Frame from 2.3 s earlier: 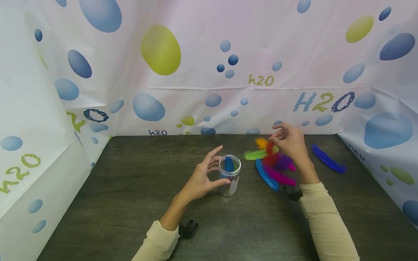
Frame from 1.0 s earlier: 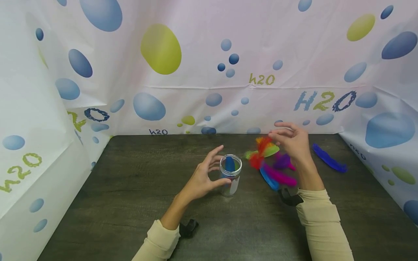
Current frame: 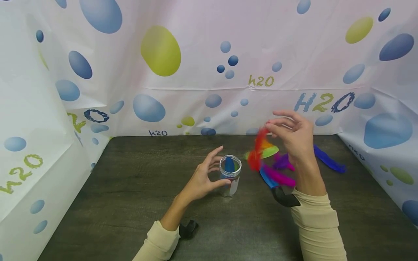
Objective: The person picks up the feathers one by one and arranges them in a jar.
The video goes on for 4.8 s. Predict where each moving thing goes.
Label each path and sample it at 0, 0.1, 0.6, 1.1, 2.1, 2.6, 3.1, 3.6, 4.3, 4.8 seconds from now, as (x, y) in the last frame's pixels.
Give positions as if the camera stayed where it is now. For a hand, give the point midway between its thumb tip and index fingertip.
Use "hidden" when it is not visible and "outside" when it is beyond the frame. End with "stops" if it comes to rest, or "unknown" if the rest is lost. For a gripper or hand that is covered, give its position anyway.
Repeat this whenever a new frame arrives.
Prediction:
red feather: (257, 151) (256, 151) (240, 150) (236, 147) (231, 158) (229, 164) stops
right hand: (270, 118) (268, 117) (251, 119) (246, 116) (240, 132) (235, 142) (236, 143) (234, 145) (250, 140) (253, 144)

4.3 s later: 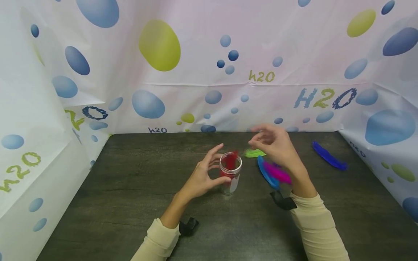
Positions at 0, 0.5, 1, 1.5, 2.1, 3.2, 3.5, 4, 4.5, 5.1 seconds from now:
magenta feather: (278, 174) (278, 174) (278, 174) (278, 174) (278, 174) (278, 175) (277, 173) (277, 170) (268, 162) (268, 162)
right hand: (250, 137) (254, 141) (259, 147) (261, 153) (263, 159) (263, 157) (264, 153) (267, 146) (269, 138) (272, 134)

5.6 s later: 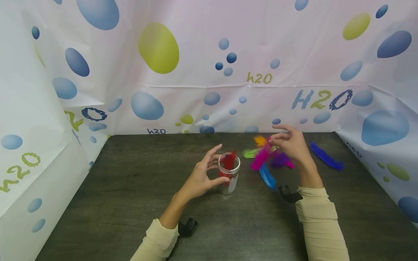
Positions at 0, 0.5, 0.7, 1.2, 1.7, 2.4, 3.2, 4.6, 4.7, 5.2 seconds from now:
magenta feather: (262, 156) (263, 154) (263, 154) (265, 152) (265, 152) (256, 153) (244, 147) (227, 150) (228, 152) (228, 159)
right hand: (271, 133) (271, 129) (271, 128) (273, 125) (273, 125) (262, 123) (247, 115) (232, 123) (232, 126) (231, 136)

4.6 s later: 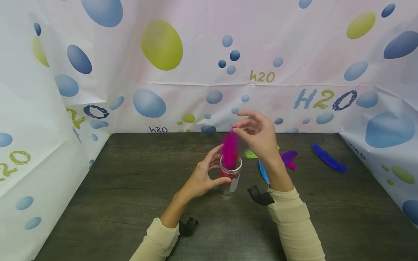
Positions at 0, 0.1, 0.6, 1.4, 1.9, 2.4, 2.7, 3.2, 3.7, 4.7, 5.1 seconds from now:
magenta feather: (230, 149) (231, 151) (231, 158) (230, 162) (229, 162) (225, 160) stops
right hand: (235, 122) (235, 125) (233, 134) (233, 141) (234, 139) (234, 138) (240, 135) (252, 132) (257, 134) (262, 143) (262, 150)

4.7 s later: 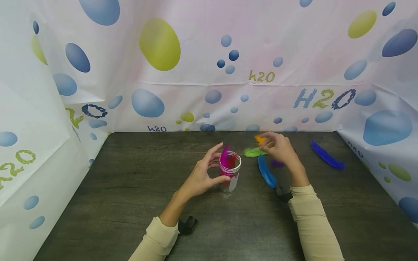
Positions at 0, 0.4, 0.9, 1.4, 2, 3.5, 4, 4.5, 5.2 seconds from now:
light blue feather: (266, 173) (266, 173) (266, 173) (266, 173) (267, 174) (257, 159) (256, 157) (258, 154) (258, 153)
right hand: (261, 143) (261, 149) (260, 155) (259, 157) (260, 155) (265, 138) (265, 132) (267, 129) (269, 127)

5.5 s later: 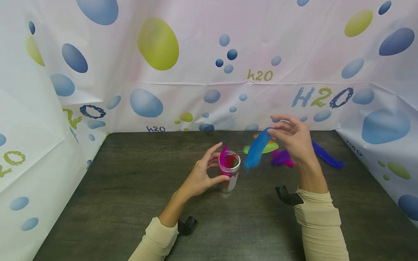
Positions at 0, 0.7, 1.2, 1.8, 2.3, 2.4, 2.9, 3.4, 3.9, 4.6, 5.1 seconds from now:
light blue feather: (257, 149) (252, 143) (248, 141) (237, 151) (233, 156) (232, 157) (229, 161) stops
right hand: (270, 124) (270, 120) (267, 121) (253, 128) (239, 135) (237, 137) (229, 145) (229, 145) (246, 135) (256, 133) (260, 133)

